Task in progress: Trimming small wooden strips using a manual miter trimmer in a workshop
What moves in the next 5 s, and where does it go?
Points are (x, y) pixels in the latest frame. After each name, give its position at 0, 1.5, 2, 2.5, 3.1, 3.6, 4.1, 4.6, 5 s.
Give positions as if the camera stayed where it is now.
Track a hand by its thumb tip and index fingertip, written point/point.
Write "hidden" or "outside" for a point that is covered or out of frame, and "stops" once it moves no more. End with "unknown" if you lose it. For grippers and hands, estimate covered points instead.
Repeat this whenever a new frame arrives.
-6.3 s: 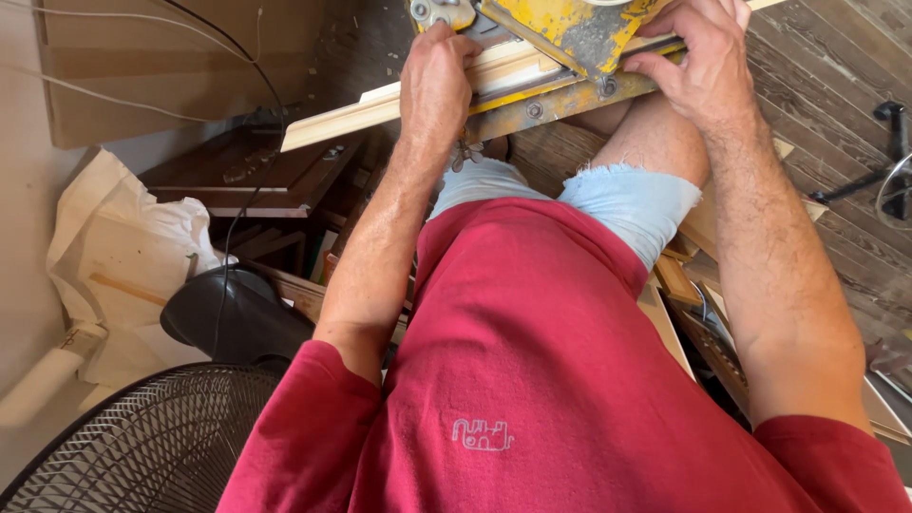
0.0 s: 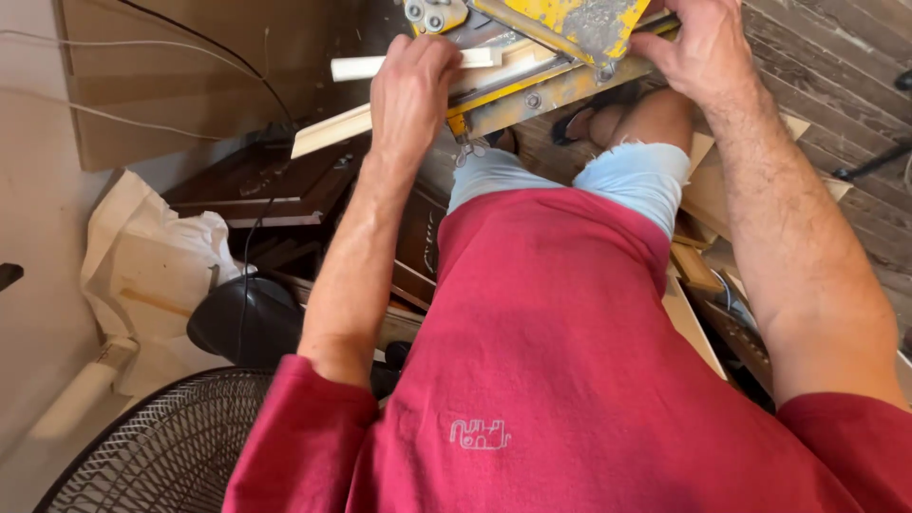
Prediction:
long thin wooden strip: (658, 11) outside outside outside outside outside outside outside outside
short wooden strip: (416, 63) outside outside outside outside hidden hidden hidden hidden
small wooden offcut: hidden outside outside outside outside outside (812, 38) (664, 177) (745, 81)
left hand: (455, 61)/(447, 64) (876, 32)/(911, 25) (898, 42)/outside outside outside outside (808, 84)/(786, 93) (666, 203)/(652, 212) (644, 177)/(632, 189)
right hand: (632, 42)/(645, 11) (814, 2)/(819, 5) (880, 16)/(878, 12) (870, 22)/(867, 9) (866, 43)/(880, 33) (890, 4)/outside (827, 82)/(872, 70) (687, 186)/(670, 165) (770, 94)/(776, 79)

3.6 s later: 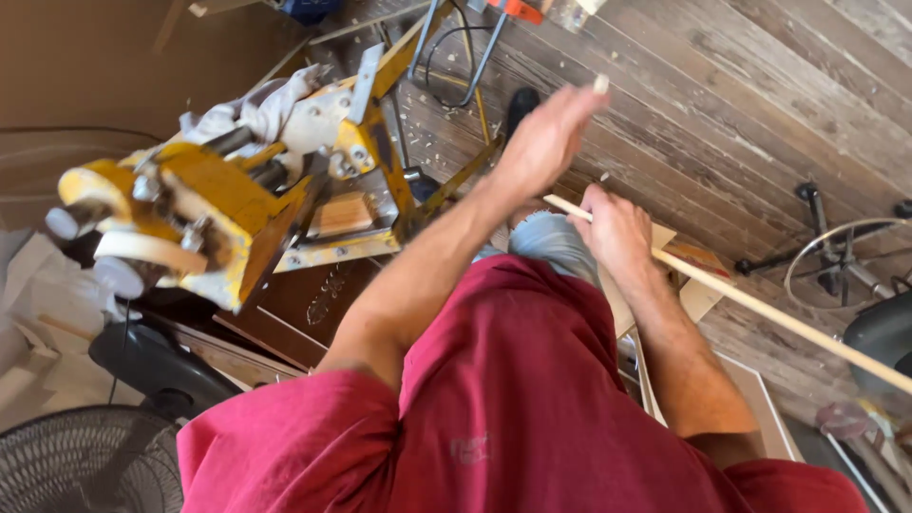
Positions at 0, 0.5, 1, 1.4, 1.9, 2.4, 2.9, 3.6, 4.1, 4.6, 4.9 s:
long thin wooden strip: (741, 296) (584, 324) (470, 397) (485, 344) (465, 191) (476, 169) (475, 170) (499, 172) (507, 172) (522, 174) (520, 178)
small wooden offcut: (600, 87) (436, 273) (355, 340) (416, 282) (463, 131) (464, 130) hidden hidden hidden hidden hidden
left hand: (567, 126)/(603, 104) (440, 300)/(429, 302) (369, 352)/(361, 356) (345, 336)/(341, 341) (378, 206)/(375, 189) (425, 226)/(373, 182) (426, 226)/(372, 180) (423, 218)/(372, 179) (425, 214)/(371, 177) (421, 213)/(363, 178) (416, 214)/(358, 181)
right hand: (569, 221)/(587, 213) (441, 306)/(460, 308) (361, 353)/(347, 338) (424, 298)/(438, 284) (475, 138)/(481, 140) (475, 127)/(483, 134) (463, 125)/(474, 144) (417, 165)/(431, 171) (419, 164)/(444, 177) (387, 173)/(419, 186) (389, 177)/(417, 179)

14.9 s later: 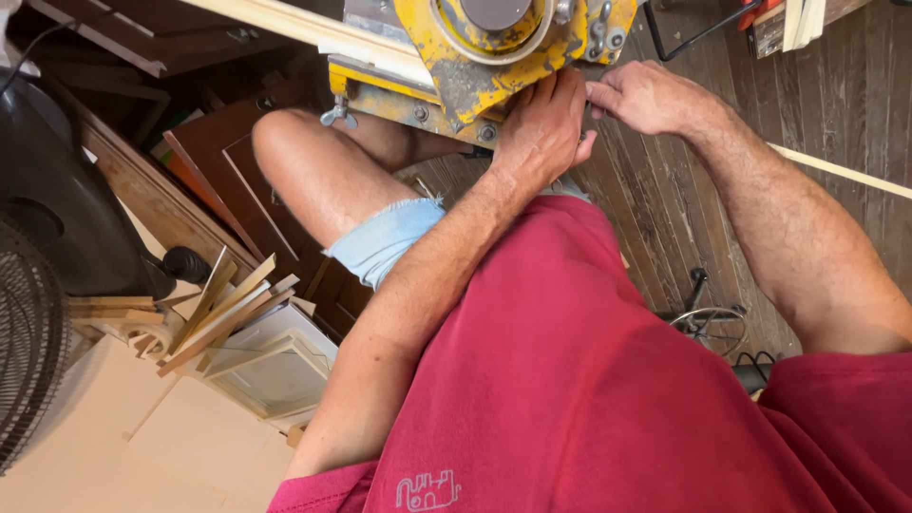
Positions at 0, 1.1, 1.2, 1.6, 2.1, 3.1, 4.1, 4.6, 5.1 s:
long thin wooden strip: (784, 152) (784, 148) (787, 151) (776, 151) (654, 241) (637, 160) (631, 161) (614, 155) (613, 151)
left hand: (589, 130)/(572, 89) (592, 124)/(574, 90) (592, 124)/(576, 87) (613, 135)/(588, 77) (405, 192)/(405, 181) (393, 71)/(399, 70) (382, 62)/(399, 66) stops
right hand: (580, 83)/(605, 114) (582, 81)/(612, 116) (583, 79)/(618, 113) (597, 88)/(633, 119) (580, 221)/(587, 222) (566, 119)/(606, 143) unknown

